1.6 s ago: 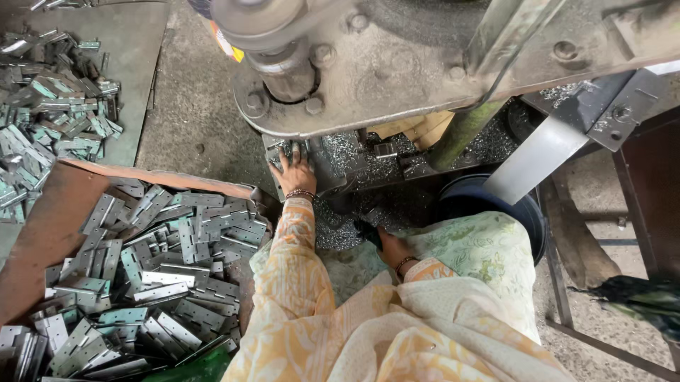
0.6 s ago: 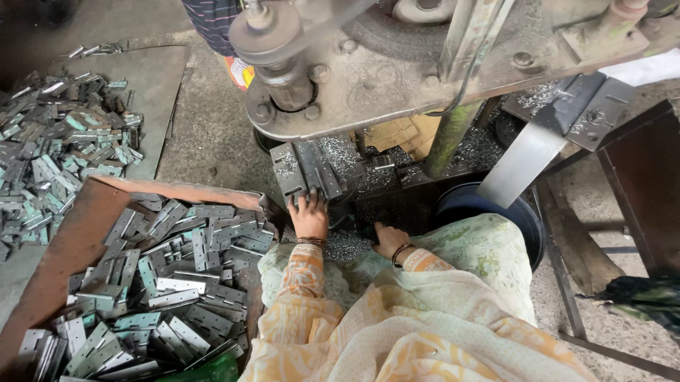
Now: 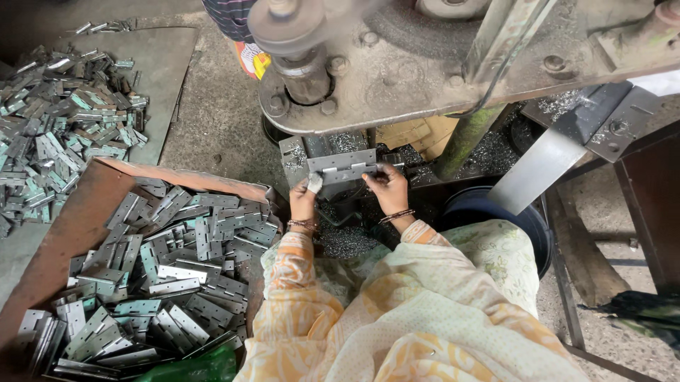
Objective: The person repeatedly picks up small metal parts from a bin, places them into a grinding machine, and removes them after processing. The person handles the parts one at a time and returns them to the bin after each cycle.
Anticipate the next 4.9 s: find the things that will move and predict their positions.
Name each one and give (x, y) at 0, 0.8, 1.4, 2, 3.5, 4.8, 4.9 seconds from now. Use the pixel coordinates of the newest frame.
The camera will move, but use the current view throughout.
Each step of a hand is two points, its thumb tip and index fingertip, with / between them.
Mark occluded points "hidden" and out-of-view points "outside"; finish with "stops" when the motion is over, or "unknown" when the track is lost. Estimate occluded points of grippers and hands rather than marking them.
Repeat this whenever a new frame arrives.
steel hinge: (342, 167) (328, 168) (328, 162) (324, 156) (320, 152) hidden hidden
machine lever with dark wrapped grip: (369, 226) (372, 226) (376, 230) (374, 233) (377, 240) (368, 247) (368, 248)
left hand: (318, 182)/(318, 173) (338, 191)/(330, 178) (335, 189)/(327, 175) (334, 188)/(325, 178) (327, 169)/(322, 157) (244, 255)/(222, 260) (243, 257)/(224, 264)
right hand: (364, 177)/(370, 168) (377, 239)/(382, 217) (387, 246)/(387, 228) (384, 250)/(386, 228) (383, 254)/(386, 231) (378, 259)/(381, 234) (378, 259)/(381, 235)

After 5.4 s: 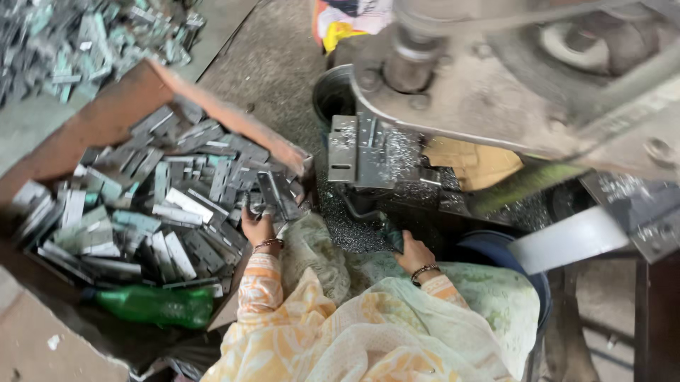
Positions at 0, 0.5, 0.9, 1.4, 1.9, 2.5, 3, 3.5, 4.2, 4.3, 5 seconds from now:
steel hinge: (276, 196) (370, 167) (369, 160) (368, 159) (366, 152) (364, 152) (365, 146) (367, 143) (366, 139) (365, 138) (369, 152)
left hand: (270, 210)/(249, 195) (359, 185)/(352, 170) (374, 194)/(373, 177) (367, 192)/(371, 182) (366, 183)/(364, 170) (365, 179)/(364, 163) (361, 166)/(364, 151) (365, 170)/(363, 156) (365, 158)/(365, 142) (361, 157)/(363, 140) (363, 200)/(362, 183)
right hand: (394, 255)/(405, 236) (401, 249)/(409, 233) (402, 251)/(407, 238) (402, 263)/(407, 250) (399, 250)/(405, 236) (398, 261)/(404, 242) (398, 258)/(404, 242) (402, 253)/(406, 238) stops

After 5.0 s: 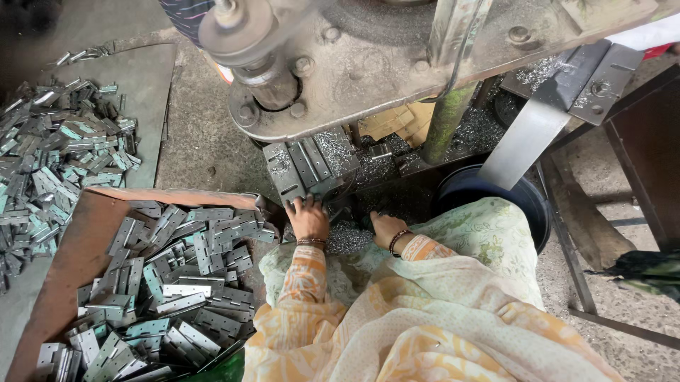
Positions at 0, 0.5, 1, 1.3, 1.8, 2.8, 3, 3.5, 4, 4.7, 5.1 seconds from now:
steel hinge: (309, 162) (315, 164) (317, 178) (317, 180) (326, 170) (319, 170) (314, 167) (313, 163) (311, 163) (312, 154) (311, 152)
left hand: (325, 207)/(317, 193) (334, 200)/(316, 179) (318, 204)/(317, 192) (312, 196)/(308, 189) (299, 191)/(291, 184) (325, 196)/(322, 186) (330, 194)/(321, 183) (324, 188)/(317, 177) (324, 190)/(318, 178) (320, 178)/(313, 162) (321, 178)/(313, 165)
right hand: (377, 237)/(377, 220) (378, 232)/(376, 217) (375, 233)/(374, 217) (362, 222)/(368, 207) (352, 174)/(358, 162) (381, 242)/(376, 216) (388, 247)/(387, 227) (382, 239)/(383, 223) (387, 244)/(387, 226) (388, 243)/(386, 226) (380, 240)/(382, 222)

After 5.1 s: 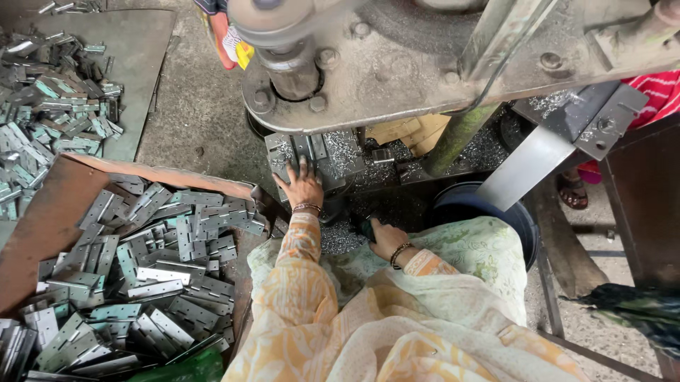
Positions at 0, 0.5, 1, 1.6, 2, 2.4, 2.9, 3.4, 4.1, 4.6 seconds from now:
steel hinge: (310, 150) (304, 150) (226, 214) hidden hidden hidden hidden hidden hidden hidden
steel hinge: hidden hidden hidden (217, 232) (213, 226) (221, 225) (321, 177) (321, 175) (313, 164) (313, 160)
machine lever with dark wrapped grip: (364, 228) (367, 233) (366, 242) (351, 245) (351, 240) (356, 236) (360, 229) (363, 227) (363, 228) (367, 233)
left hand: (319, 177)/(311, 163) (316, 173)/(308, 156) (248, 223)/(237, 211) (221, 230)/(211, 236) (224, 226)/(211, 241) (222, 233)/(204, 237) (333, 205)/(322, 191) (330, 202)/(328, 183) (319, 194)/(326, 178) (319, 197)/(323, 188)

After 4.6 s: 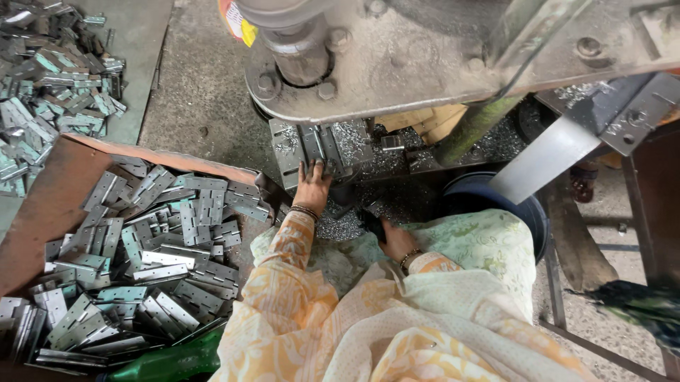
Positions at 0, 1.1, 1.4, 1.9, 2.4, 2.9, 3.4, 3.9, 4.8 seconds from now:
steel hinge: (319, 147) (317, 149) (313, 143) (316, 142) (314, 146) (310, 138) (309, 136) (313, 143) (312, 162)
left hand: (324, 186)/(328, 177) (324, 184)/(316, 171) (319, 168)/(313, 165) (325, 179)/(314, 163) (323, 168)/(315, 156) (317, 162)/(309, 146) (314, 156)/(309, 140) (323, 181)/(315, 166) (304, 181)/(305, 169)
right hand: (381, 243)/(383, 218) (376, 239)/(379, 220) (377, 238)/(380, 218) (377, 239)/(380, 217) (377, 244)/(381, 221) (373, 238)/(377, 222) (376, 240)/(377, 217) (375, 236)/(379, 219) (355, 195)/(365, 175)

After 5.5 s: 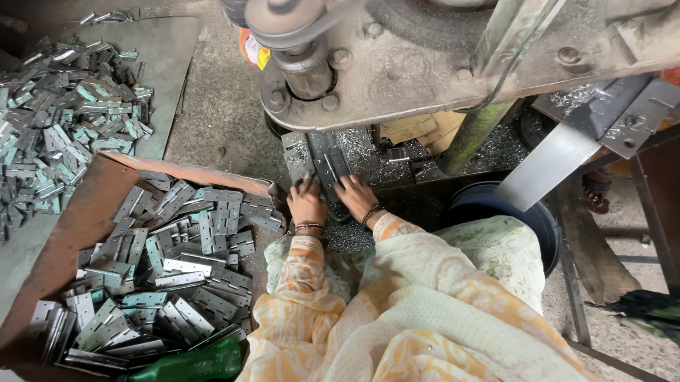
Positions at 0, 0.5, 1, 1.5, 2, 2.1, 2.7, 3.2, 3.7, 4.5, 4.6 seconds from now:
steel hinge: (330, 169) (329, 166) (330, 168) (327, 163) (328, 164) (326, 163) (324, 157) (321, 151) stops
left hand: (321, 197)/(317, 179) (338, 196)/(327, 178) (330, 194)/(327, 183) (335, 192)/(327, 182) (336, 193)/(328, 182) (336, 191)/(329, 182) (329, 184)/(323, 174) (330, 190)/(323, 173) (330, 180)/(324, 165) (324, 170)/(318, 157) (324, 168)/(318, 156)
right hand: (348, 195)/(338, 183) (380, 251)/(380, 221) (389, 249)/(385, 223) (388, 247)/(386, 222) (390, 245)/(385, 220) (385, 247)/(384, 222) (386, 245)/(383, 219) (383, 245)/(382, 221) (382, 249)/(383, 224) stops

